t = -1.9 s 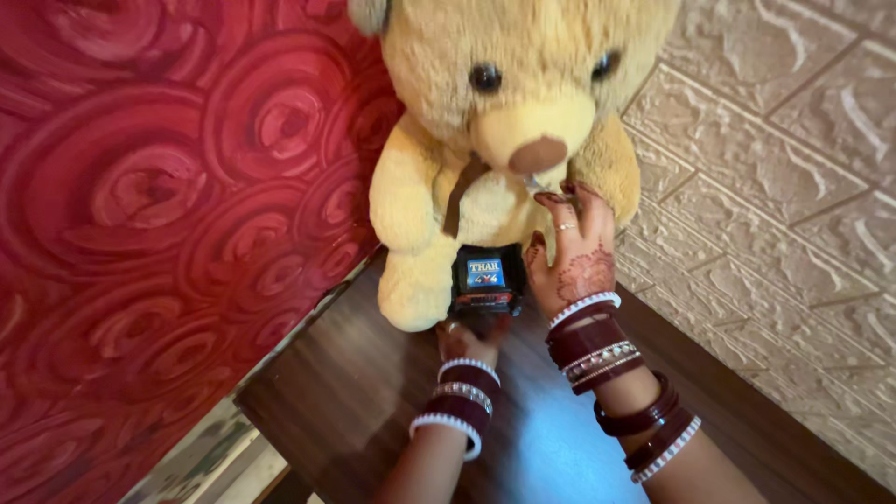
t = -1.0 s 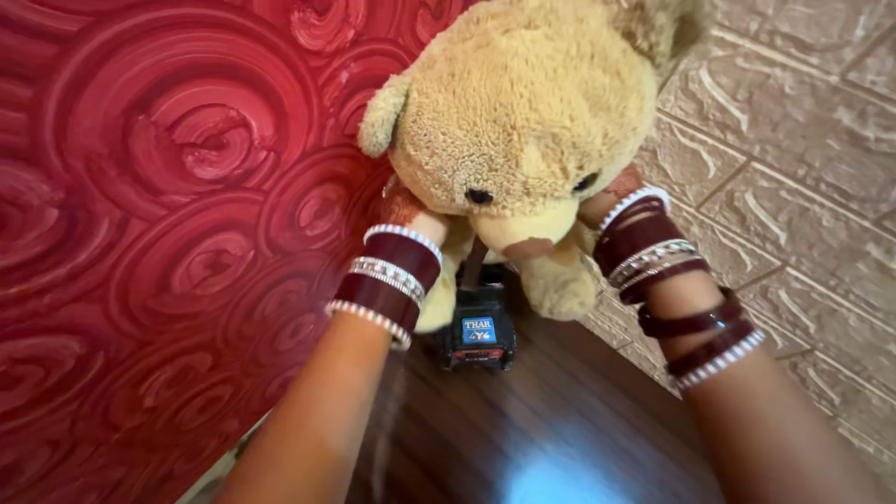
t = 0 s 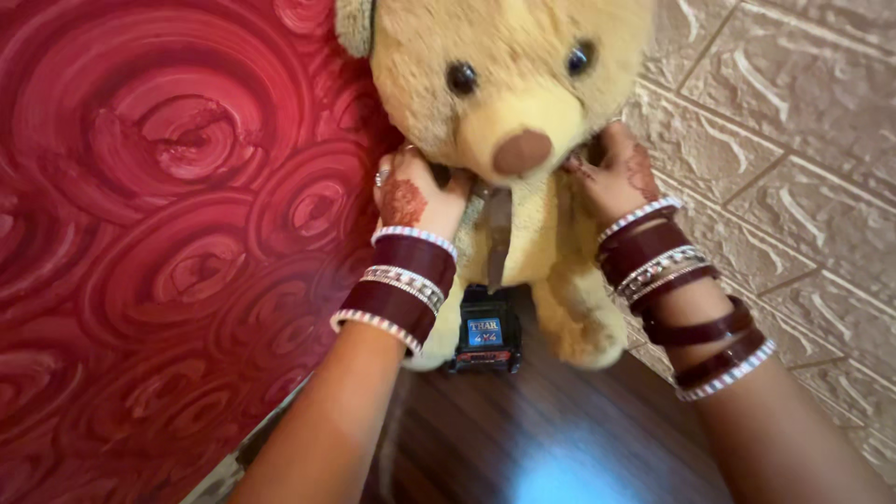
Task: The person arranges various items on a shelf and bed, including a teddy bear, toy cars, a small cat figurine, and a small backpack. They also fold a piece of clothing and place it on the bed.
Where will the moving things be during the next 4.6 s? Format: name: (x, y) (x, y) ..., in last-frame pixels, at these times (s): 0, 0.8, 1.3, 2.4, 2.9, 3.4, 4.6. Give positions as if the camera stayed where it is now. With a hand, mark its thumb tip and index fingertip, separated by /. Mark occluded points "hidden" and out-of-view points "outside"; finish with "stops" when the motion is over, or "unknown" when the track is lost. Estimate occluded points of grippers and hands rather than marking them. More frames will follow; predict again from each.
large tan teddy bear: (507, 154) (510, 177) (502, 233) (500, 216) (486, 227) (503, 215) (502, 201)
black toy jeep: (484, 330) (484, 330) (484, 330) (484, 330) (484, 330) (484, 330) outside
left hand: (464, 172)/(429, 145) (442, 208)/(391, 154) (459, 239)/(432, 212) (478, 274)/(428, 233) (486, 306)/(441, 253) (463, 271)/(404, 240) (558, 440)/(529, 450)
right hand: (572, 161)/(586, 138) (575, 167)/(634, 99) (551, 219)/(579, 185) (546, 199)/(605, 146) (508, 345)/(518, 286) (530, 322)/(563, 264) outside

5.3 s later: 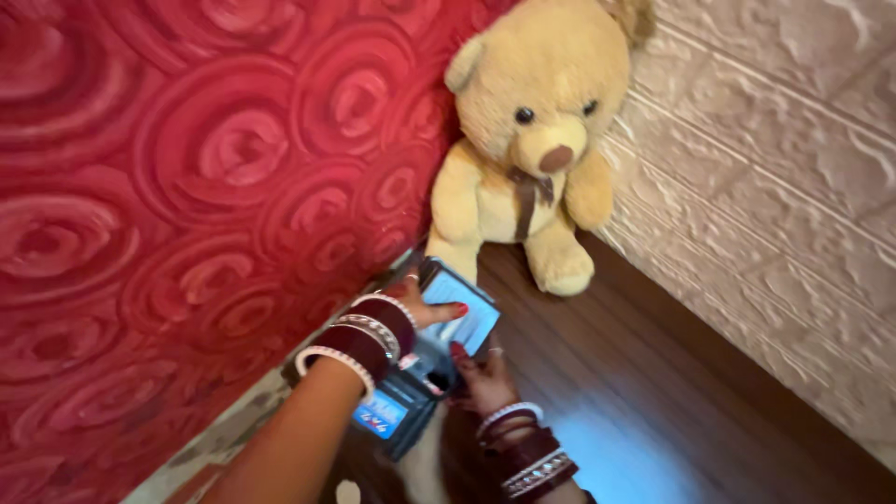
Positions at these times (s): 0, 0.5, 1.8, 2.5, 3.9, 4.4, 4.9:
black toy jeep: (424, 350) (369, 329) (380, 300) (398, 297) stops
left hand: (465, 314)/(407, 270) (383, 295)/(347, 269) (409, 303)/(378, 264) (232, 304)/(264, 278) unknown
right hand: (457, 349)/(483, 332) (379, 338)/(430, 314) (418, 311)/(426, 299) (429, 266)/(415, 265) unknown

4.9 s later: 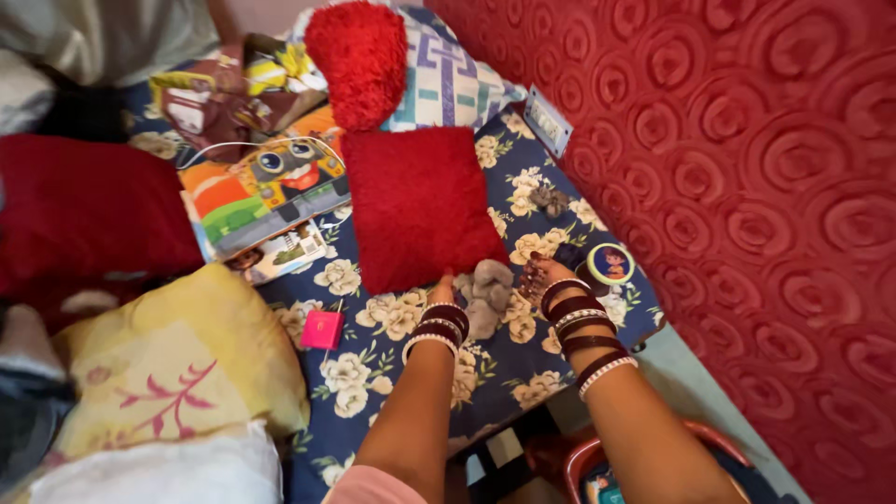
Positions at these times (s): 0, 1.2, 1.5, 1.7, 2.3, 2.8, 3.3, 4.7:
small gray teddy bear: (484, 295) (749, 308) outside outside outside outside outside outside
left hand: (452, 267)/(460, 281) (754, 287)/(770, 274) outside outside outside outside outside outside
right hand: (533, 260)/(530, 257) (832, 326)/(895, 284) outside outside outside outside outside outside

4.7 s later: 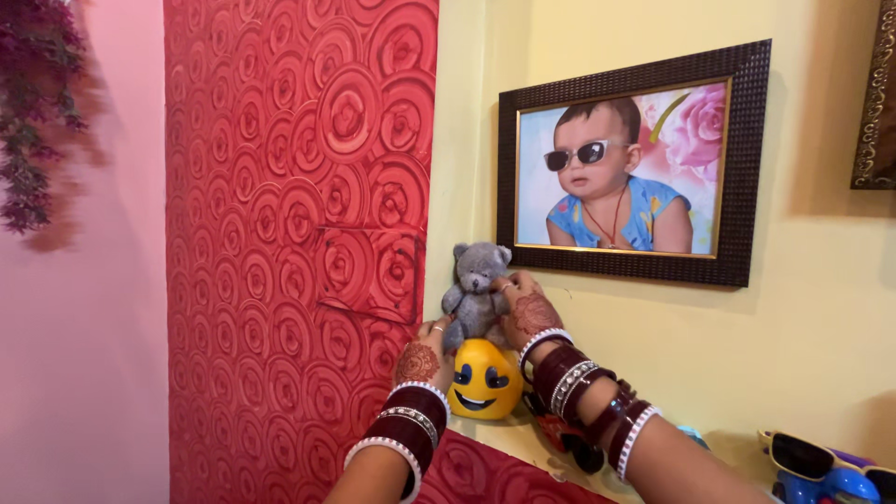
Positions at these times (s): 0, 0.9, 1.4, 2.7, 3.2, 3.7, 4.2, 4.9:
small gray teddy bear: (476, 297) (479, 297) (459, 305) stops
left hand: (448, 353)/(448, 317) (439, 353)/(438, 342) (411, 369)/(395, 351) outside outside outside outside outside
right hand: (503, 319)/(497, 289) (520, 345)/(487, 311) (549, 356)/(537, 325) outside outside outside outside outside

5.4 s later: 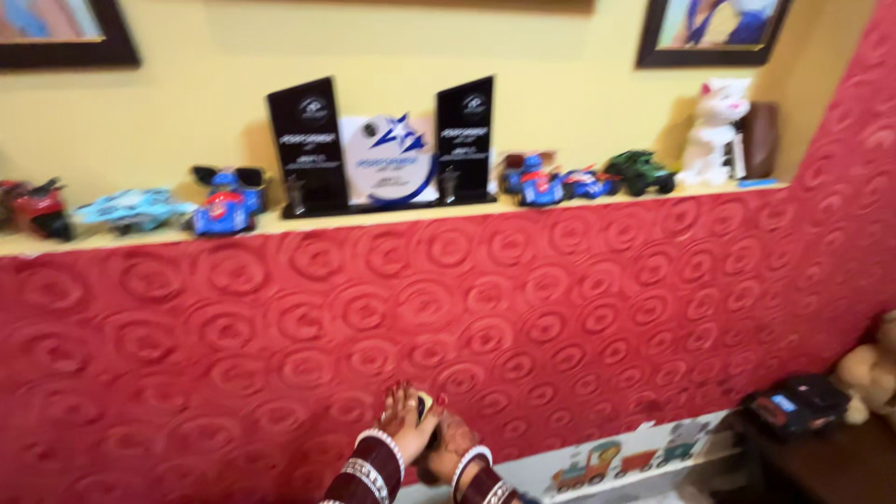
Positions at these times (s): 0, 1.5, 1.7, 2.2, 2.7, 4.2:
small brown hourglass toy drum: (424, 417) (730, 166) (742, 144) (764, 131) (775, 130) (775, 123)
white cat figurine: (714, 133) (714, 133) (714, 133) (709, 114) (710, 113) (853, 69)
left hand: (440, 407)/(408, 384) (672, 161)/(670, 144) (692, 147)/(686, 131) (686, 158)/(651, 125) (685, 167)/(654, 151) (692, 184)/(673, 173)
right hand: (411, 442)/(422, 393) (718, 175)/(725, 153) (726, 153)/(730, 132) (750, 141)/(748, 123) (759, 142)/(755, 125) (754, 139)/(748, 120)

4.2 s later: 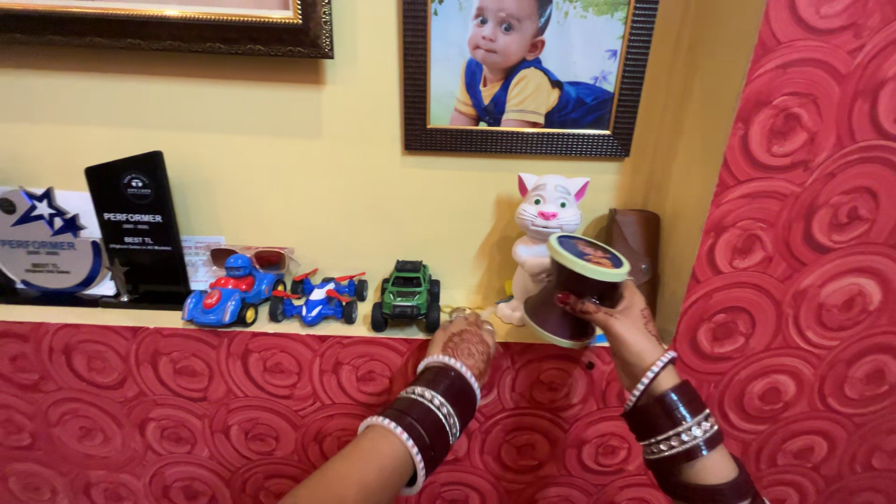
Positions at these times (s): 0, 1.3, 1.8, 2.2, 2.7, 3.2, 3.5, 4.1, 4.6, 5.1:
small brown hourglass toy drum: (577, 290) (484, 303) (477, 286) (476, 289) (477, 303) (468, 283) (479, 292) (482, 280) stops
small flat yellow bear figure: (466, 316) hidden (461, 408) (464, 289) (481, 239) (467, 221) (473, 221) (473, 209) stops
left hand: (497, 348)/(479, 325) (468, 387)/(467, 373) (467, 391)/(465, 370) (437, 305)/(449, 271) (469, 282)/(470, 236) (458, 270)/(441, 229) (466, 272)/(446, 235) (472, 266)/(444, 233) (492, 271)/(446, 230) (467, 270)/(448, 236)
right hand: (576, 302)/(586, 266) (473, 311)/(523, 246) (472, 303)/(524, 242) (519, 289)/(505, 285) (484, 219)/(479, 204) (468, 205)/(470, 178) (469, 199)/(466, 175) (481, 185)/(474, 171) (479, 184)/(478, 165) (474, 199)/(472, 165)

